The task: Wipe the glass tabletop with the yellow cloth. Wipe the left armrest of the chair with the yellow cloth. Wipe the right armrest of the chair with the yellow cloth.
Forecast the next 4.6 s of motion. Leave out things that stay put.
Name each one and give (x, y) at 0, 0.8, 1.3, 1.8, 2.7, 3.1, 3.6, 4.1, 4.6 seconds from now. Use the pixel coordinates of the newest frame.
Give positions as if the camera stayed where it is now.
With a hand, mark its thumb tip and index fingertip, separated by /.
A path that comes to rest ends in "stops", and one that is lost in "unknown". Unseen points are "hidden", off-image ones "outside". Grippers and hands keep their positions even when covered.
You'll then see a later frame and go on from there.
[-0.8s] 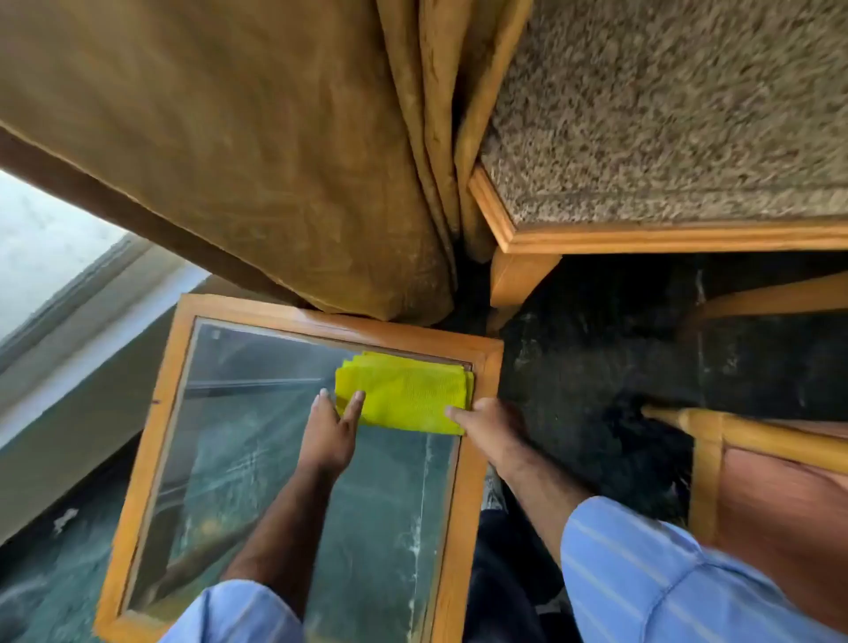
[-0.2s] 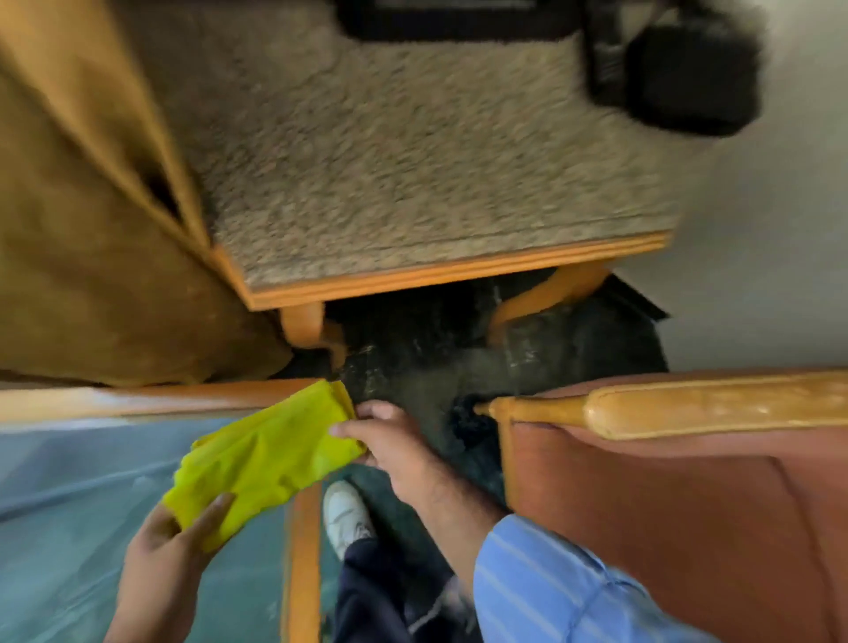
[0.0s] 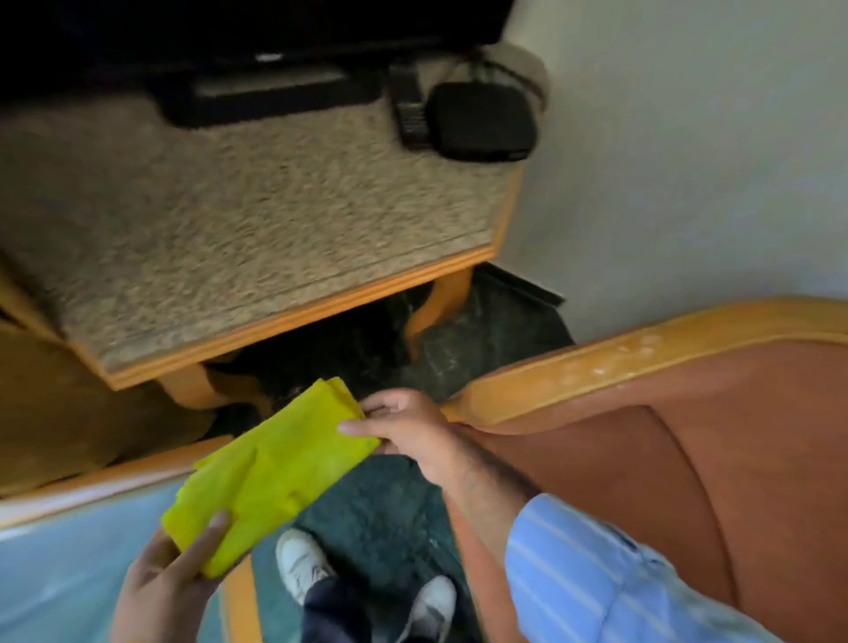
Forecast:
folded yellow cloth: (272, 473) (575, 377) (586, 369) (528, 382) (648, 345) (597, 371) (601, 374) outside outside
left hand: (220, 525)/(221, 490) (538, 403)/(516, 392) (605, 405)/(610, 356) (529, 421)/(540, 377) (639, 383)/(660, 340) (617, 387)/(619, 342) (666, 351)/(641, 332) outside outside
right hand: (342, 434)/(351, 419) (636, 364)/(636, 354) (722, 313)/(743, 289) (728, 310)/(744, 284) (738, 307)/(737, 286) (734, 312)/(761, 290) (572, 399)/(568, 401) outside outside

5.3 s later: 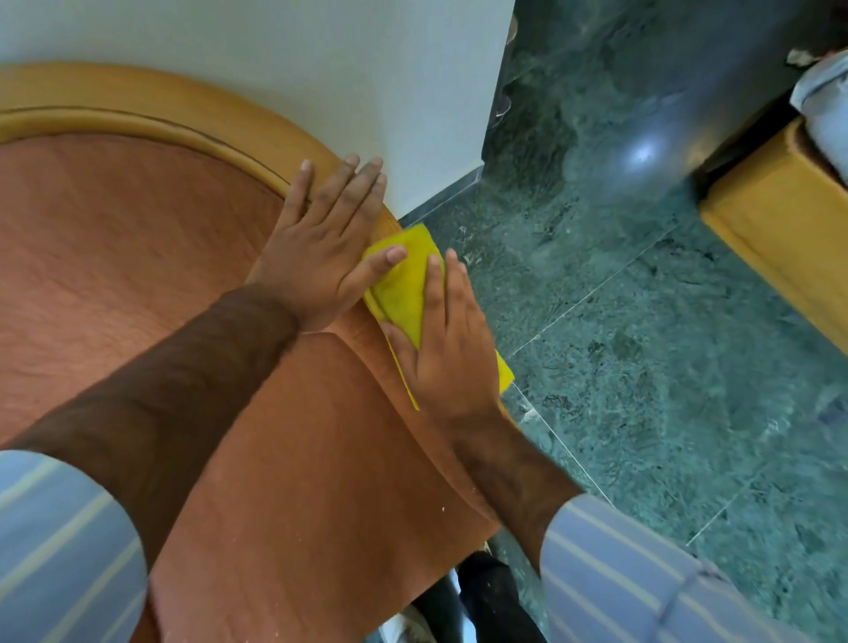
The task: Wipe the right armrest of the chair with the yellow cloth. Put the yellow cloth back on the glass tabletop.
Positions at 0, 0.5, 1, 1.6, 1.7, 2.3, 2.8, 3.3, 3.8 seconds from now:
folded yellow cloth: (431, 316) (506, 467) (454, 371) (454, 383) (458, 390) (385, 374) (9, 591) outside outside
left hand: (396, 245)/(376, 179) (395, 244)/(375, 175) (403, 250)/(377, 176) (440, 292)/(370, 216) (450, 331)/(367, 275) (304, 362)/(287, 365) outside outside outside
right hand: (386, 317)/(437, 261) (487, 497)/(521, 423) (407, 367)/(456, 309) (423, 411)/(463, 341) (440, 403)/(486, 333) (427, 369)/(455, 365) (63, 514)/(77, 482) outside outside

